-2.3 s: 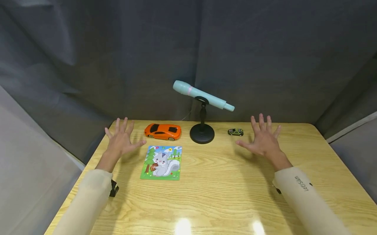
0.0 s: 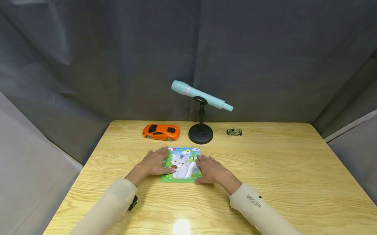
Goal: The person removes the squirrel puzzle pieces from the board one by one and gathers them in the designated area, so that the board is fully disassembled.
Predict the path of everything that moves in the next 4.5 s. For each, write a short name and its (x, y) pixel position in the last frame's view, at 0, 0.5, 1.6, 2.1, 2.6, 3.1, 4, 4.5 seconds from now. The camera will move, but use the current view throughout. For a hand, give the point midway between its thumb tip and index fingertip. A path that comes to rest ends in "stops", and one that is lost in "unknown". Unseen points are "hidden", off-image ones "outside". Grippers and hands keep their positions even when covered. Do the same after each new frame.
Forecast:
squirrel puzzle board: (181, 165) (198, 169) (210, 173) stops
puzzle piece with sun and small trees: (193, 154) (209, 157) (221, 160) stops
puzzle piece with sky and squirrel ears: (181, 153) (198, 156) (209, 158) (213, 159) hidden hidden hidden hidden
puzzle piece with green treetop: (171, 153) (186, 158) (200, 161) (199, 160) stops
puzzle piece with white squirrel tail: (193, 166) (210, 169) (223, 173) stops
puzzle piece with squirrel face: (181, 163) (198, 167) (210, 171) stops
left hand: (178, 159) (192, 164) (209, 164) (223, 160) (227, 162) (228, 163) (227, 162) (228, 158)
right hand: (201, 170) (217, 174) (232, 177) (233, 179) stops

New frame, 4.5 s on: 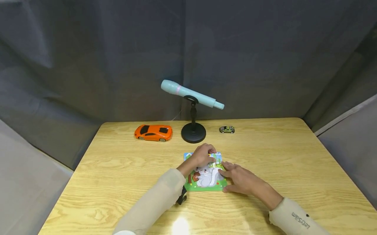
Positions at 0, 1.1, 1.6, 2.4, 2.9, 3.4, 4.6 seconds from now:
puzzle piece with sun and small trees: (216, 158) (202, 157) (181, 158) (169, 160) stops
left hand: (221, 156) (207, 149) (187, 149) (176, 153) (178, 149) (195, 150) (214, 161)

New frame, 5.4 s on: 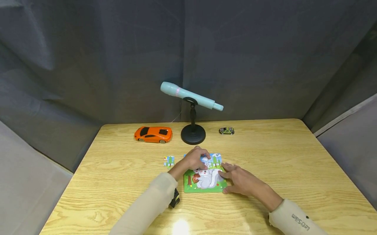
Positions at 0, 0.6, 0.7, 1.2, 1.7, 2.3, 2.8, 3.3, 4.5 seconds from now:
puzzle piece with sky and squirrel ears: (204, 159) (203, 159) (203, 160) (201, 159) (192, 155) (166, 155) (153, 161) stops
left hand: (214, 162) (209, 155) (209, 154) (205, 152) (196, 147) (172, 147) (161, 153) (161, 154) (196, 157)

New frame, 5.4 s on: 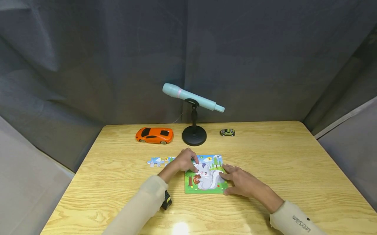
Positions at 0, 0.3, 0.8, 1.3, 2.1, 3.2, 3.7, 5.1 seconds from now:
puzzle piece with green treetop: (193, 162) (193, 161) (192, 160) (192, 162) (177, 158) (143, 162) stops
left hand: (203, 167) (203, 166) (202, 160) (197, 156) (184, 150) (151, 154) (151, 154) (194, 153)

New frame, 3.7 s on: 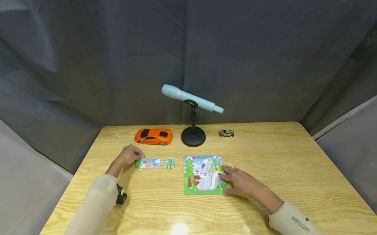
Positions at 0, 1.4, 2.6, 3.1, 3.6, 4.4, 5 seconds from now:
puzzle piece with white squirrel tail: (216, 175) (216, 175) (216, 175) (216, 173) (215, 173) (197, 169) (175, 172)
left hand: (150, 156) (194, 153) (216, 172) (216, 171) (217, 165) (200, 161) (178, 163)

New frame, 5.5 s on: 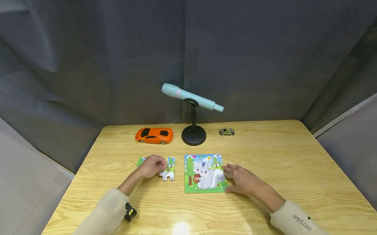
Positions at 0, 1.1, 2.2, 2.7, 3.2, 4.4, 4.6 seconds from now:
left hand: (171, 166) (179, 160) (208, 166) (208, 168) (208, 166) (208, 162) (206, 161)

